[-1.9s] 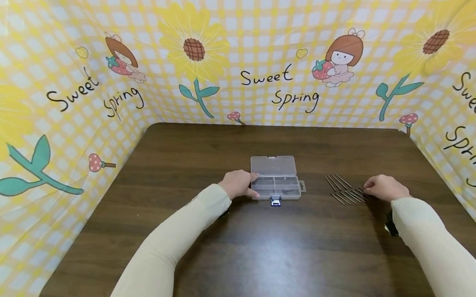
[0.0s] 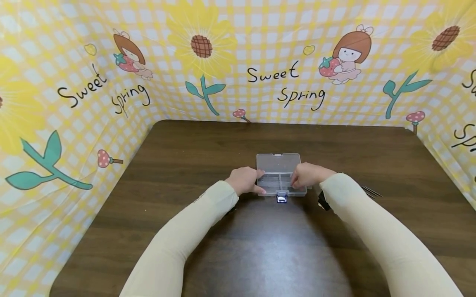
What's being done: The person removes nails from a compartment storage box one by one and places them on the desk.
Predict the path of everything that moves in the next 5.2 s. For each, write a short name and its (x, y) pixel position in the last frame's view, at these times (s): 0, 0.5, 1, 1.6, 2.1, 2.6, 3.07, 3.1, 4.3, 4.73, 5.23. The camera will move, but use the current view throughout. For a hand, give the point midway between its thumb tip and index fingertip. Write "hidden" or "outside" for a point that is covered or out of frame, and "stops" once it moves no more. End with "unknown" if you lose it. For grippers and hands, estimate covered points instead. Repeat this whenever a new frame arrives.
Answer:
small metal nail: hidden hidden hidden hidden hidden (293, 186) (303, 183) (304, 183) (373, 207) (369, 208) (369, 209)

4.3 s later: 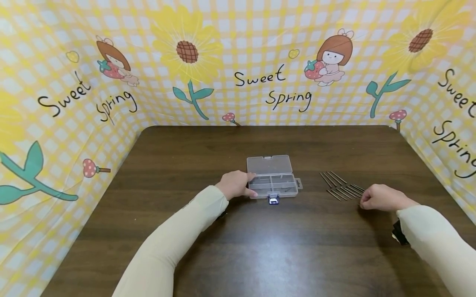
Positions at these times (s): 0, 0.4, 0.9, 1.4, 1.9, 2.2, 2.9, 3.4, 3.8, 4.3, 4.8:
right hand: (352, 206) (349, 207) (348, 207) (331, 184) (289, 182) (280, 185) (283, 191) (286, 191) (288, 193) (289, 194) (281, 188)

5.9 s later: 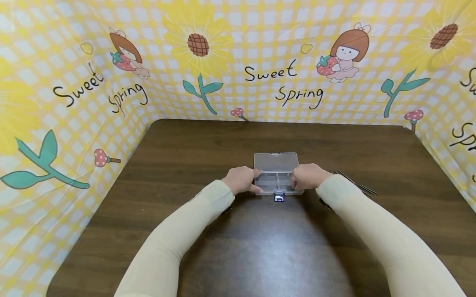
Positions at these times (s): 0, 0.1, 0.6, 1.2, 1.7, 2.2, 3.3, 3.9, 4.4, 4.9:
small metal nail: hidden hidden hidden hidden (292, 186) (294, 179) (377, 202) (372, 204) (371, 205) hidden
right hand: (289, 187) (288, 187) (289, 183) (287, 186) (285, 188) (290, 183) (371, 202) (363, 203) (339, 188) (301, 180)

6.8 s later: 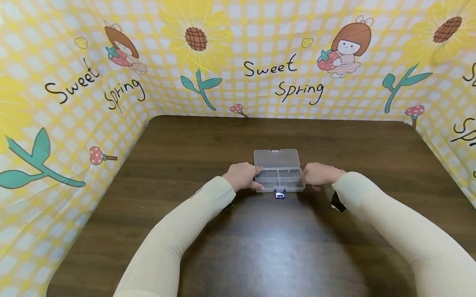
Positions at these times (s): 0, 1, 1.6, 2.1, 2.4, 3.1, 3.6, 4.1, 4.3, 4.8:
right hand: (296, 184) (300, 181) (294, 173) (283, 177) (281, 176) (289, 180) (290, 179) (288, 179) (288, 179) (287, 183)

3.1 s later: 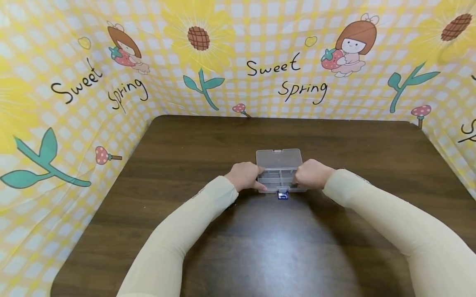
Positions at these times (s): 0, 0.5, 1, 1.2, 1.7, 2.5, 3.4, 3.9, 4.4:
small metal nail: hidden hidden hidden hidden (292, 184) (296, 176) hidden hidden (381, 198)

